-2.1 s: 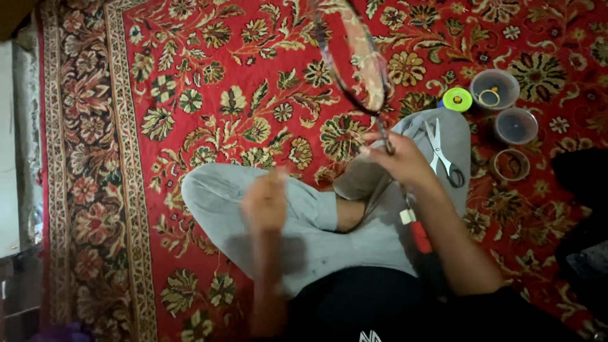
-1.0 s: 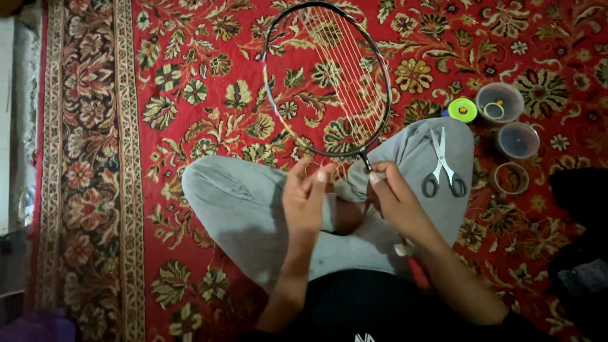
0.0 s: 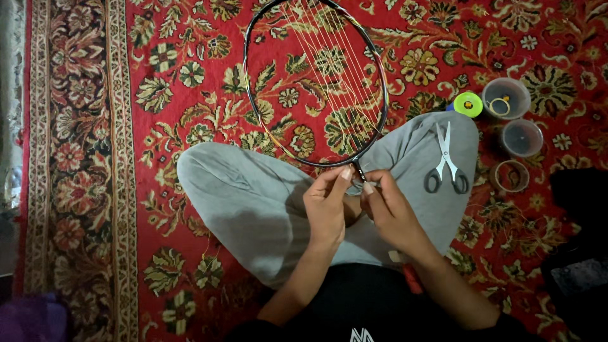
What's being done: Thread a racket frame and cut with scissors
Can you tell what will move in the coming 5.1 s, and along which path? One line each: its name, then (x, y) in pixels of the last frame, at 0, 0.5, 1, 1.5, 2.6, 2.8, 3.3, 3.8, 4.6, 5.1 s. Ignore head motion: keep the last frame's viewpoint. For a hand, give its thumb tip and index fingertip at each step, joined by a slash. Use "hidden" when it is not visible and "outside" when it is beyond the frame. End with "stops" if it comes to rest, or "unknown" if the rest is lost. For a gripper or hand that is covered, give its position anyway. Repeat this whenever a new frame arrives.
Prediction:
black badminton racket: (321, 89) (321, 91) (325, 96) (322, 123) (321, 115) (320, 116) (318, 119) (318, 119) (315, 122) (325, 119)
black-handled scissors: (446, 157) (446, 157) (446, 157) (448, 159) (371, 188) (368, 185) (363, 181) (363, 180) (360, 180) (446, 163)
thin yellowish racket string: (348, 168) (347, 169) (348, 163) (341, 164) (344, 162) (342, 162) (341, 162) (341, 163) (338, 160) (344, 160)
left hand: (351, 172)/(348, 165) (350, 172)/(348, 166) (353, 172)/(345, 161) (347, 171)/(344, 171) (353, 173)/(350, 169) (353, 173)/(350, 174) (351, 179)/(346, 179) (353, 177)/(350, 174) (351, 178)/(345, 173) (347, 173)/(344, 170)
right hand: (370, 184)/(358, 182) (367, 186)/(356, 182) (369, 196)/(364, 188) (431, 173)/(452, 173) (376, 218)/(396, 197) (374, 217)/(399, 196) (370, 212)/(394, 191) (369, 212)/(391, 193) (371, 211)/(392, 197) (449, 183)/(448, 184)

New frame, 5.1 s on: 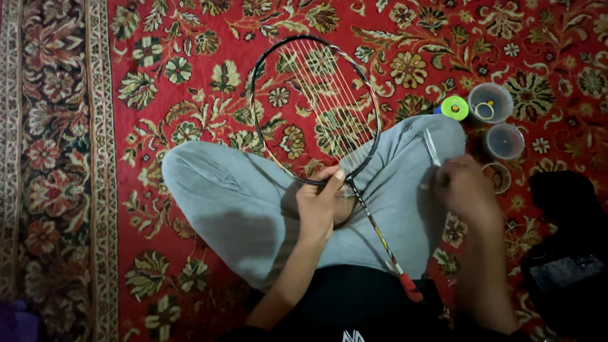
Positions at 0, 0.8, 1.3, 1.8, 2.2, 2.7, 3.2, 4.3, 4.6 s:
black badminton racket: (319, 118) (341, 173) (347, 186) (344, 184) (341, 180) (347, 184) (347, 186) (370, 201) (370, 200)
thin yellowish racket string: (337, 160) (335, 181) (338, 185) (336, 183) (330, 177) (293, 101) (340, 110) (321, 119) (319, 119)
left hand: (340, 173)/(338, 169) (290, 154)/(297, 158) (293, 146)/(296, 142) (282, 136)/(264, 122) (295, 129)/(272, 120) (303, 127)/(283, 121) (295, 126)/(303, 111) (311, 135)/(318, 139) (312, 135)/(319, 139)
right hand: (440, 183)/(438, 184) (372, 228)/(368, 228) (378, 239)/(373, 239) (376, 238)/(374, 241) (362, 154)/(378, 125) (291, 108)/(290, 108) (327, 110)/(330, 99) (324, 119)/(321, 106) (320, 117)/(318, 107)

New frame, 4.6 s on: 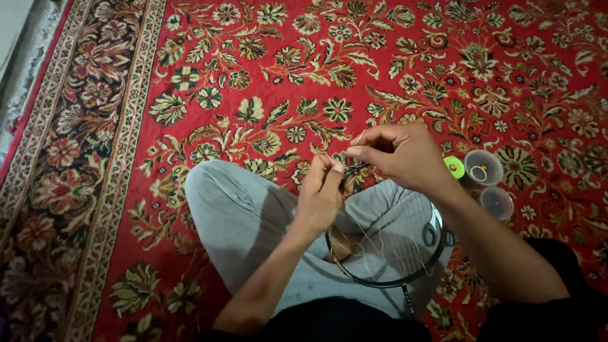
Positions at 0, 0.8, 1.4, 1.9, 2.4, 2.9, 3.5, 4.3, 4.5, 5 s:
black badminton racket: (387, 230) (388, 232) (384, 228) (360, 208) (368, 216) (381, 235) (383, 239) (385, 243) stops
thin yellowish racket string: (350, 154) (352, 163) (350, 158) (350, 193) (375, 184) (371, 183) (372, 183) (372, 188) stops
left hand: (340, 167)/(345, 171) (348, 180)/(340, 165) (341, 163)/(350, 160) (283, 145)/(299, 145) (367, 188)/(369, 183) (366, 184)/(374, 177) (366, 185)/(370, 184) (369, 191)/(370, 188) (363, 191)/(365, 193) (365, 194)/(368, 191)
right hand: (353, 151)/(352, 143) (353, 172)/(352, 166) (355, 175)/(358, 162) (354, 200)/(363, 201) (382, 187)/(384, 187) (372, 185)/(371, 188) (377, 186)/(375, 172) (378, 184)/(374, 184) (374, 189)/(371, 186) (372, 188)/(373, 184)

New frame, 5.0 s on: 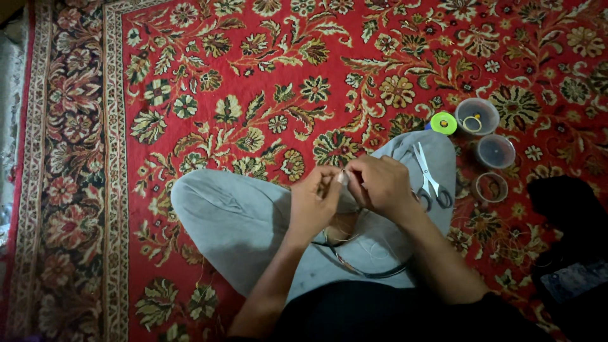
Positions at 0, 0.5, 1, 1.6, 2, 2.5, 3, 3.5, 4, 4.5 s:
black badminton racket: (369, 226) (359, 222) (364, 213) (392, 165) (363, 175) (378, 167) (393, 161) (389, 161) (368, 175) (375, 170)
thin yellowish racket string: (345, 174) (323, 181) (314, 186) (302, 154) (292, 128) (280, 122) (267, 116) (291, 118) (291, 120) (285, 121)
left hand: (340, 178)/(342, 174) (309, 160)/(311, 155) (251, 173)/(306, 151) (220, 151)/(229, 152) (294, 132)/(289, 113) (271, 132)/(262, 110) (245, 138)/(237, 132) (262, 129)/(260, 130) (301, 130)/(299, 122) (282, 122)/(278, 102)
right hand: (345, 171)/(346, 166) (411, 201)/(425, 215) (403, 253)/(406, 255) (420, 216)/(412, 218) (394, 222)/(392, 228) (407, 218)/(399, 213) (417, 215)/(410, 210) (416, 217)/(406, 214) (402, 222)/(395, 221) (405, 220)/(398, 217)

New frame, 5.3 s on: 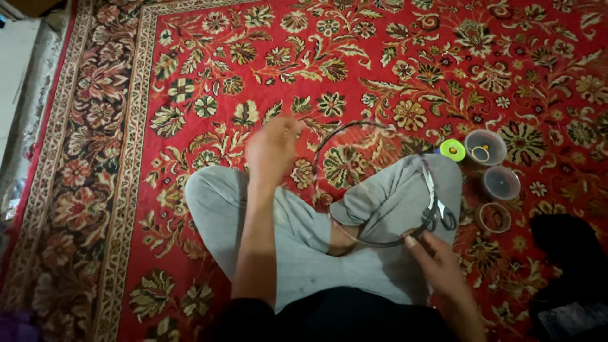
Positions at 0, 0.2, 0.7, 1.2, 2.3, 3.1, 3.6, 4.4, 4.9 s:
black badminton racket: (378, 190) (385, 189) (385, 190) (375, 192) (376, 196) (375, 199) (370, 200) (360, 205) (362, 201)
thin yellowish racket string: (304, 133) (280, 120) (271, 124) (297, 128) (307, 149) (305, 150) (310, 148) (301, 142) (299, 151)
left hand: (297, 126)/(296, 128) (261, 114)/(255, 107) (260, 118)/(258, 123) (296, 124)/(292, 131) (306, 150)/(310, 147) (306, 155)/(311, 156) (316, 148)/(293, 171) (298, 129)/(316, 146) (305, 161)/(305, 149)
right hand: (410, 239)/(402, 242) (415, 239)/(408, 244) (416, 239)/(407, 240) (407, 240)/(398, 241) (408, 245)/(399, 246) (410, 246)/(399, 243) (408, 249)/(398, 249) (398, 251)/(389, 249) (396, 248)/(387, 246)

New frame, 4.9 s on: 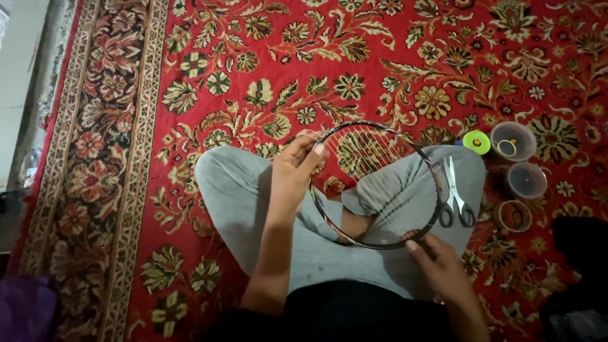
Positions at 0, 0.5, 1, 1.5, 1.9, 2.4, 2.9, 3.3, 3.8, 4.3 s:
black badminton racket: (378, 192) (377, 165) (371, 157) (371, 157) (370, 157) (371, 157) (373, 150) (413, 118) (430, 114) (394, 122)
thin yellowish racket string: (315, 136) (340, 172) (349, 185) (353, 187) (349, 187) (355, 189) (370, 224) (329, 199) (327, 179) (381, 217)
left hand: (321, 148)/(322, 134) (359, 192)/(345, 176) (376, 213)/(360, 197) (382, 218)/(360, 201) (382, 214)/(360, 199) (383, 217)/(360, 201) (386, 228)/(383, 216) (267, 171)/(275, 181) (267, 177)/(276, 176) (380, 206)/(380, 203)
right hand: (411, 243)/(400, 240) (401, 234)/(393, 234) (396, 231)/(388, 222) (397, 230)/(386, 220) (398, 229)/(385, 220) (398, 228)/(385, 221) (398, 219)/(391, 214) (414, 190)/(408, 189) (427, 184)/(423, 187) (402, 198)/(396, 192)

